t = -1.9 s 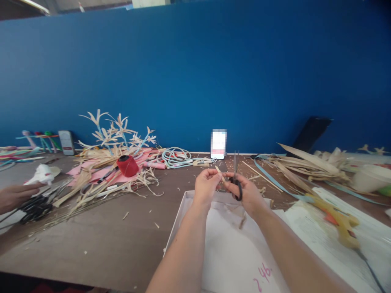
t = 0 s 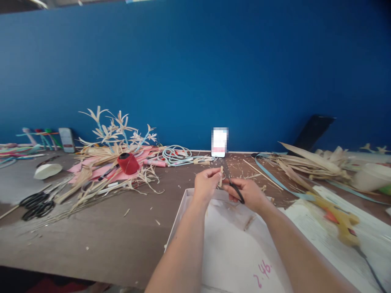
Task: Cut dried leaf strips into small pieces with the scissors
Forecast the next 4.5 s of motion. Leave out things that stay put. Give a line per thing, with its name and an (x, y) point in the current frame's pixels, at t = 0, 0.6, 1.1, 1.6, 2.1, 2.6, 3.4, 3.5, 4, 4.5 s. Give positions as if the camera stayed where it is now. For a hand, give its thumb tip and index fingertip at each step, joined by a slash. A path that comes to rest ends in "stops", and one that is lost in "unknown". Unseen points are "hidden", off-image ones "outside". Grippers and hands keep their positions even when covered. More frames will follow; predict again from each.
black-handled scissors: (232, 184) (234, 180) (244, 172) (248, 172) (232, 181) (226, 187) (228, 184) (229, 184) (229, 181) (247, 172)
short dried leaf strip: (221, 175) (222, 172) (230, 178) (226, 174) (216, 170) (214, 169) (216, 169) (217, 169) (217, 167) (232, 173)
left hand: (223, 173)/(223, 169) (223, 172)/(223, 169) (231, 180)/(229, 180) (227, 171)/(226, 178) (218, 167)/(218, 167) (213, 164)/(211, 168) (215, 167)/(215, 166) (216, 168)/(216, 167) (220, 170)/(218, 166) (232, 178)/(228, 177)
right hand: (224, 188)/(220, 183) (227, 182)/(224, 177) (234, 177)/(233, 167) (237, 175)/(235, 167) (225, 186)/(222, 178) (221, 193)/(215, 187) (223, 189)/(218, 183) (223, 190)/(218, 183) (224, 186)/(220, 181) (235, 176)/(236, 167)

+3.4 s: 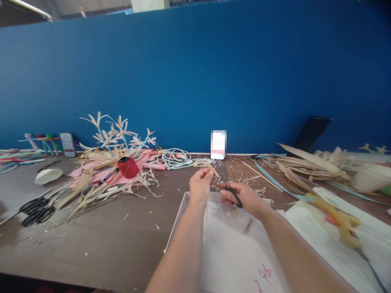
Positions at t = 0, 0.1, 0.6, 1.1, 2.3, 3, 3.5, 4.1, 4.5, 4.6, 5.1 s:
black-handled scissors: (227, 186) (228, 187) (228, 184) (245, 175) (246, 176) (244, 176) (242, 178) (247, 176) (246, 176) (246, 176) (249, 175)
short dried leaf strip: (215, 172) (215, 171) (216, 170) (230, 176) (234, 184) (231, 180) (229, 184) (233, 179) (234, 179) (234, 179) (235, 183)
left hand: (214, 170)/(214, 169) (215, 171)/(215, 169) (218, 173)/(216, 169) (230, 181)/(227, 179) (234, 187)/(232, 189) (232, 184)/(230, 186) (228, 183)/(229, 184) (233, 186)/(232, 188) (236, 189)/(234, 186) (236, 189)/(234, 186) (236, 191)/(234, 190)
right hand: (222, 192)/(217, 186) (222, 192)/(217, 186) (223, 189)/(219, 184) (234, 178)/(235, 170) (235, 178)/(234, 172) (233, 180)/(234, 172) (231, 182)/(232, 174) (235, 179)/(237, 170) (235, 180)/(236, 172) (235, 179)/(237, 172) (237, 177)/(238, 171)

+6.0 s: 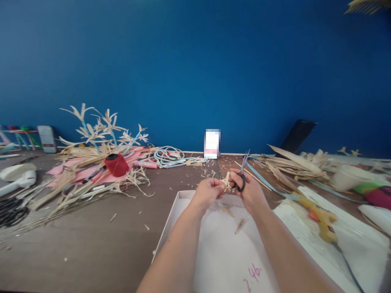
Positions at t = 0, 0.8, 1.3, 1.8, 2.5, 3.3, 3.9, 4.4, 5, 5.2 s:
black-handled scissors: (242, 173) (220, 187) (219, 187) (219, 188) (219, 189) (220, 188) (235, 178) (240, 176) (238, 178) (237, 178)
short dried leaf strip: (227, 179) (210, 168) (210, 168) (210, 169) (209, 170) (211, 171) (215, 172) (226, 179) stops
left hand: (227, 186)/(225, 187) (211, 172)/(210, 172) (212, 172)/(212, 174) (212, 172)/(212, 174) (211, 173)/(211, 174) (214, 175)/(214, 177) (216, 177)/(216, 178) (227, 186)/(225, 187) (228, 187)/(226, 189) (225, 188)/(224, 190)
right hand: (232, 174)/(230, 170) (215, 190)/(211, 183) (215, 192)/(210, 185) (214, 193)/(209, 186) (213, 194)/(209, 188) (214, 192)/(209, 188) (225, 180)/(224, 173) (230, 179)/(228, 169) (227, 182)/(226, 171) (226, 181)/(227, 171)

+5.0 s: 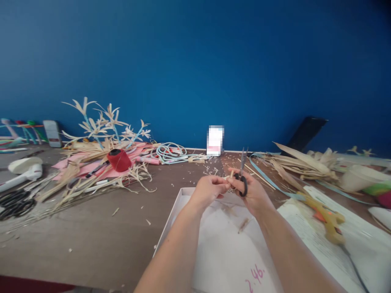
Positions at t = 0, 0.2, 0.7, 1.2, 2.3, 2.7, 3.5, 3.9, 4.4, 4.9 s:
black-handled scissors: (241, 175) (241, 175) (249, 172) (223, 183) (221, 185) stops
short dried leaf strip: (230, 177) (228, 177) (226, 182) (217, 166) (212, 164) stops
left hand: (231, 184)/(229, 186) (228, 186)/(227, 187) (230, 188)/(229, 188) (218, 172)/(217, 172) (215, 169)/(214, 170) stops
right hand: (230, 179)/(229, 168) (229, 178)/(230, 168) (236, 175)/(240, 166) (216, 188)/(213, 180) (215, 192)/(210, 182) (214, 190)/(210, 181) (215, 190)/(210, 183) stops

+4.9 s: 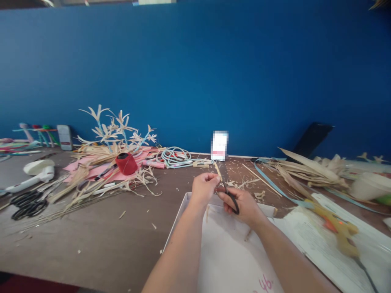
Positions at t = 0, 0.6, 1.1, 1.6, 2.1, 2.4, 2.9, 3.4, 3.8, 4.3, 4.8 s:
black-handled scissors: (227, 191) (245, 181) (249, 180) (253, 179) (254, 179) (255, 179) (256, 179) (255, 179) (253, 179) (250, 179) (249, 181)
short dried leaf strip: (218, 172) (228, 177) (236, 187) hidden hidden hidden hidden hidden (210, 210) stops
pointed dried leaf strip: hidden (236, 217) (236, 217) (236, 217) (236, 217) (236, 217) (236, 217) (233, 214) (231, 178) (235, 185) (234, 186)
left hand: (220, 177)/(220, 178) (230, 183)/(227, 185) (236, 193)/(234, 191) (213, 200)/(216, 203) (211, 201)/(216, 203) (224, 209)/(228, 210) (223, 209)/(227, 211) (226, 214)/(230, 216) (230, 186)/(228, 186) (232, 192)/(231, 191) (235, 192)/(232, 192)
right hand: (221, 194)/(215, 190) (235, 183)/(233, 175) (238, 183)/(238, 171) (241, 179)/(242, 173) (243, 178)/(244, 173) (244, 178)/(245, 173) (244, 178)/(245, 172) (244, 178)/(245, 173) (241, 180)/(243, 172) (239, 182)/(240, 171) (238, 183)/(239, 171)

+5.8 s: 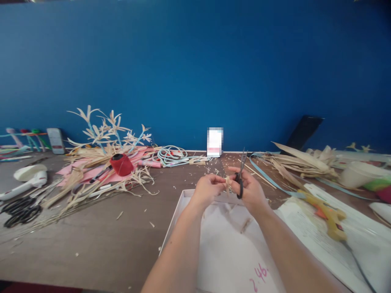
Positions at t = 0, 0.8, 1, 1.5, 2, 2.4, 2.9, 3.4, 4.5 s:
black-handled scissors: (240, 177) (226, 183) (225, 183) (226, 185) (225, 184) (225, 184) (236, 178) stops
pointed dried leaf strip: (227, 181) (218, 172) (216, 172) (218, 172) (217, 172) (218, 173) (218, 172) (221, 175) (217, 170)
left hand: (228, 185)/(226, 184) (219, 173)/(217, 171) (217, 171)/(217, 171) (218, 172)/(217, 171) (218, 173)/(218, 171) (218, 173)/(218, 172) (219, 173)/(217, 172) (222, 176)/(221, 175) (223, 174)/(222, 175)
right hand: (229, 180)/(230, 168) (222, 187)/(216, 182) (220, 189)/(215, 184) (219, 190)/(216, 187) (219, 189)/(215, 186) (220, 190)/(216, 188) (225, 181)/(224, 174) stops

